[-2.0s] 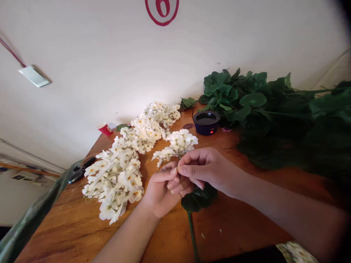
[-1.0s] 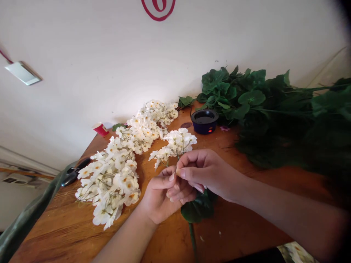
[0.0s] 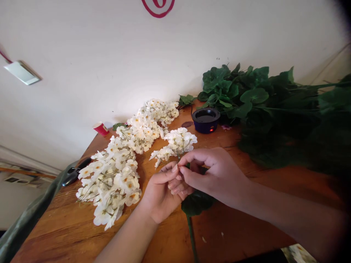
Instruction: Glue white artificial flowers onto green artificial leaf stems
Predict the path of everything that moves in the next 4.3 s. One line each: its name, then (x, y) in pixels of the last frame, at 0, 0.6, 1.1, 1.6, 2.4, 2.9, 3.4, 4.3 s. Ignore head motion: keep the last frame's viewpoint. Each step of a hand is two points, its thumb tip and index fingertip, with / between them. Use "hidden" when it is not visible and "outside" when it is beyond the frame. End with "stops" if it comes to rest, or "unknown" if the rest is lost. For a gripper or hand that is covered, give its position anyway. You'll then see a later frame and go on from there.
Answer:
green leaf stem with white flowers: (190, 196) (190, 197) (189, 198) (186, 196) (179, 191) (163, 228) stops
left hand: (179, 167)/(177, 176) (182, 169)/(177, 178) (183, 166)/(180, 178) (171, 160)/(174, 174) (161, 154)/(170, 166) unknown
right hand: (182, 172)/(179, 173) (185, 171)/(184, 173) (188, 171)/(189, 174) (180, 164)/(181, 167) (181, 149)/(182, 162) (190, 140)/(191, 152) (184, 148)/(187, 160) (183, 150)/(185, 159)

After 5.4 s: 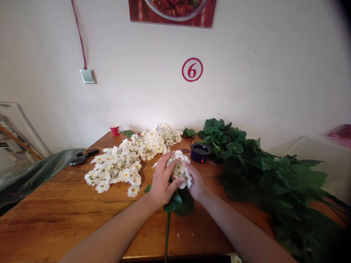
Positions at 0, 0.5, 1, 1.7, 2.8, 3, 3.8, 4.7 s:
white artificial flower sprig: (180, 169) (164, 161) (172, 164) (169, 168) (160, 170) (159, 172) (165, 166) (163, 163)
left hand: (183, 179)/(181, 160) (166, 165)/(164, 167) (170, 164)/(172, 161) (173, 171)/(174, 152) (168, 163)/(173, 158) (167, 165)/(172, 157) (173, 166)/(170, 153) (167, 164)/(176, 162)
right hand: (184, 162)/(177, 162) (179, 144)/(165, 144) (177, 155)/(170, 151) (171, 155)/(163, 153) (170, 161)/(162, 160) (169, 162)/(160, 159) (168, 159)/(163, 162) (170, 162)/(162, 161)

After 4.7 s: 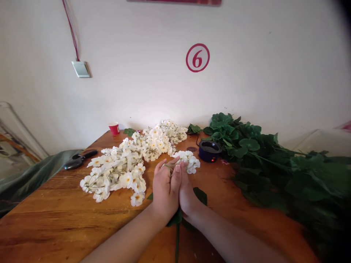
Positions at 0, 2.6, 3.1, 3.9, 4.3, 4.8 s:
green leaf stem with white flowers: (179, 212) (179, 212) (179, 212) (179, 164) (178, 164) (175, 163)
white artificial flower sprig: (172, 166) (190, 161) (205, 151) (204, 149) (195, 156) (196, 155)
left hand: (178, 167)/(188, 164) (191, 193)/(195, 199) (171, 169)/(163, 178) (170, 152)/(167, 159) (176, 160)/(171, 154) (173, 158)/(169, 152)
right hand: (180, 164)/(170, 163) (191, 151)/(190, 163) (209, 143)/(206, 155) (209, 142)/(204, 153) (195, 151)/(191, 152) (197, 150)/(191, 152)

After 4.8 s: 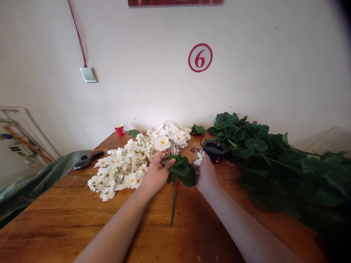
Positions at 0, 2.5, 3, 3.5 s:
green leaf stem with white flowers: (177, 164) (184, 174) (188, 176) (196, 208)
left hand: (175, 160)/(172, 153) (182, 174)/(178, 174) (172, 158)/(177, 159) (198, 184)/(194, 188)
right hand: (201, 151)/(194, 153) (194, 151)/(183, 155) unknown

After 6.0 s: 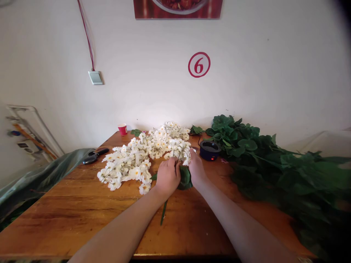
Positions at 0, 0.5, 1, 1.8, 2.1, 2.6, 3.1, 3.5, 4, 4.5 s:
white artificial flower sprig: (191, 153) (191, 154) (206, 135) (211, 143) (212, 138) (217, 131) (215, 134) (204, 157) (205, 170) (203, 171)
left hand: (176, 163)/(178, 164) (181, 174)/(179, 175) (180, 174)/(178, 179) (179, 172)/(178, 179) (180, 172)/(178, 179) (182, 173)/(179, 180) (182, 173)/(179, 180) (184, 176)/(182, 180) (184, 177)/(182, 182) (185, 178)/(182, 183)
right hand: (190, 148)/(184, 153) (196, 144)/(195, 155) (203, 125)/(212, 137) (208, 140)/(210, 137) (209, 135)/(211, 133) (214, 129)/(218, 133) (213, 128)/(218, 133) (197, 146)/(207, 154) (198, 160)/(203, 169) (197, 162)/(202, 169)

